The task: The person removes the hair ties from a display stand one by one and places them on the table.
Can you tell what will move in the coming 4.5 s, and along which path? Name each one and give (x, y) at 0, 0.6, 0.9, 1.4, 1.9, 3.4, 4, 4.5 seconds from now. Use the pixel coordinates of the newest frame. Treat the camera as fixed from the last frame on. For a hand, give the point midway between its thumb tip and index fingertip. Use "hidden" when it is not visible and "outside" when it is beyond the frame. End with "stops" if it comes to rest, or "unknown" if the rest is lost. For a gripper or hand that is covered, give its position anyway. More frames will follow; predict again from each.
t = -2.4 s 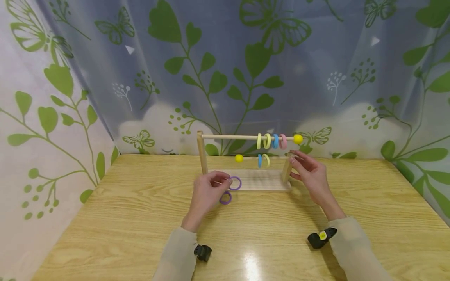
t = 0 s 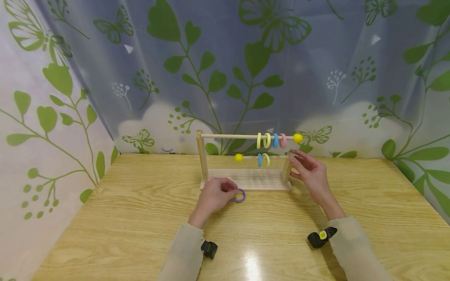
left hand: (237, 188) (237, 188) (236, 187) (237, 180) (241, 172) (254, 165) (257, 165) (259, 163)

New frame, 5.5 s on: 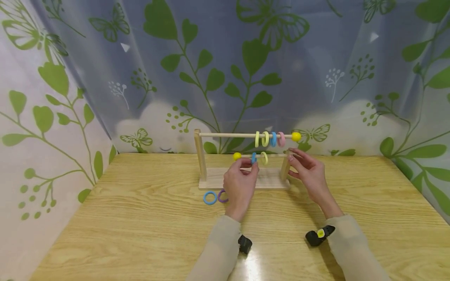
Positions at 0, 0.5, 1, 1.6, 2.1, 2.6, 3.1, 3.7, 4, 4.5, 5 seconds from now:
blue hair tie: (254, 158) (250, 158) (246, 158) (241, 157) (237, 156) (232, 157) (230, 158) (227, 160) (227, 163) (228, 166) (235, 171)
left hand: (254, 161) (251, 160) (247, 159) (242, 159) (238, 158) (234, 158) (230, 159) (227, 161) (225, 162) (226, 164) (232, 168)

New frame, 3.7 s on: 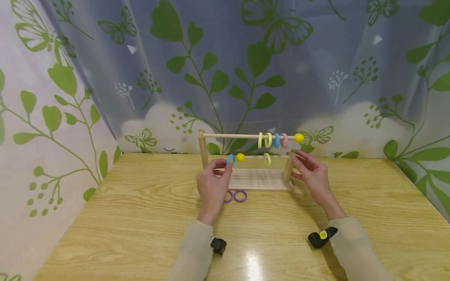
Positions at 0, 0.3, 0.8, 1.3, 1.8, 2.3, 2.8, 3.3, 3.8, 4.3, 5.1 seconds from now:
blue hair tie: (230, 161) (230, 164) (231, 167) (238, 171) (242, 175) (249, 180) (253, 185) (254, 189) (254, 191) (255, 193) (256, 196)
left hand: (230, 161) (228, 163) (229, 165) (235, 169) (239, 171) (245, 176) (250, 179) (251, 182) (251, 183) (252, 186) (254, 188)

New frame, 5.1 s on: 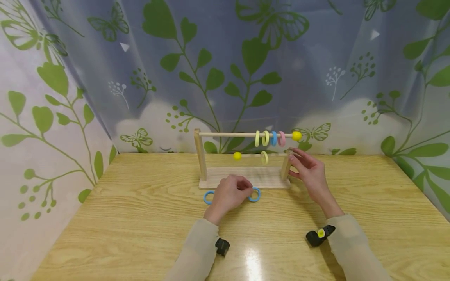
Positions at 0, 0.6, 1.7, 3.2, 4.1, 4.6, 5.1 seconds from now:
left hand: (251, 186) (251, 181) (260, 174) (265, 162) (266, 161) (263, 160) (258, 159)

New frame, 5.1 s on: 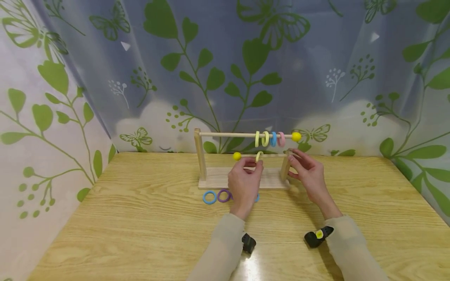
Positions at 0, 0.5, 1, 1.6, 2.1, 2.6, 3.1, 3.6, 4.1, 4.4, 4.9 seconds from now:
yellow hair tie: (259, 158) (254, 158) (249, 157) (244, 156) (238, 156) (235, 157) (227, 159) (227, 165) (242, 172) (248, 174) (260, 182)
left hand: (258, 159) (253, 158) (248, 158) (243, 158) (238, 157) (233, 157) (225, 157) (223, 161) (237, 166) (243, 169) (255, 175)

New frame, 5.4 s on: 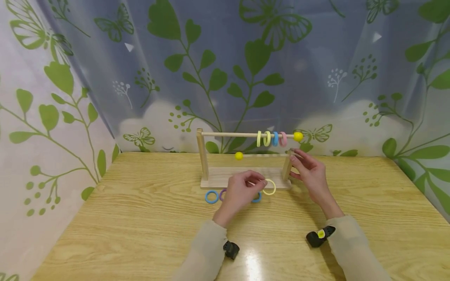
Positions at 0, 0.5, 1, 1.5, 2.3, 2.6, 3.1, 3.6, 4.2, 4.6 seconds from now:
yellow hair tie: (269, 187) (270, 189) (269, 191) (270, 194) stops
left hand: (264, 180) (266, 181) (266, 183) (267, 185) (266, 187) (263, 184) (257, 178) (251, 175) (238, 165) (231, 155)

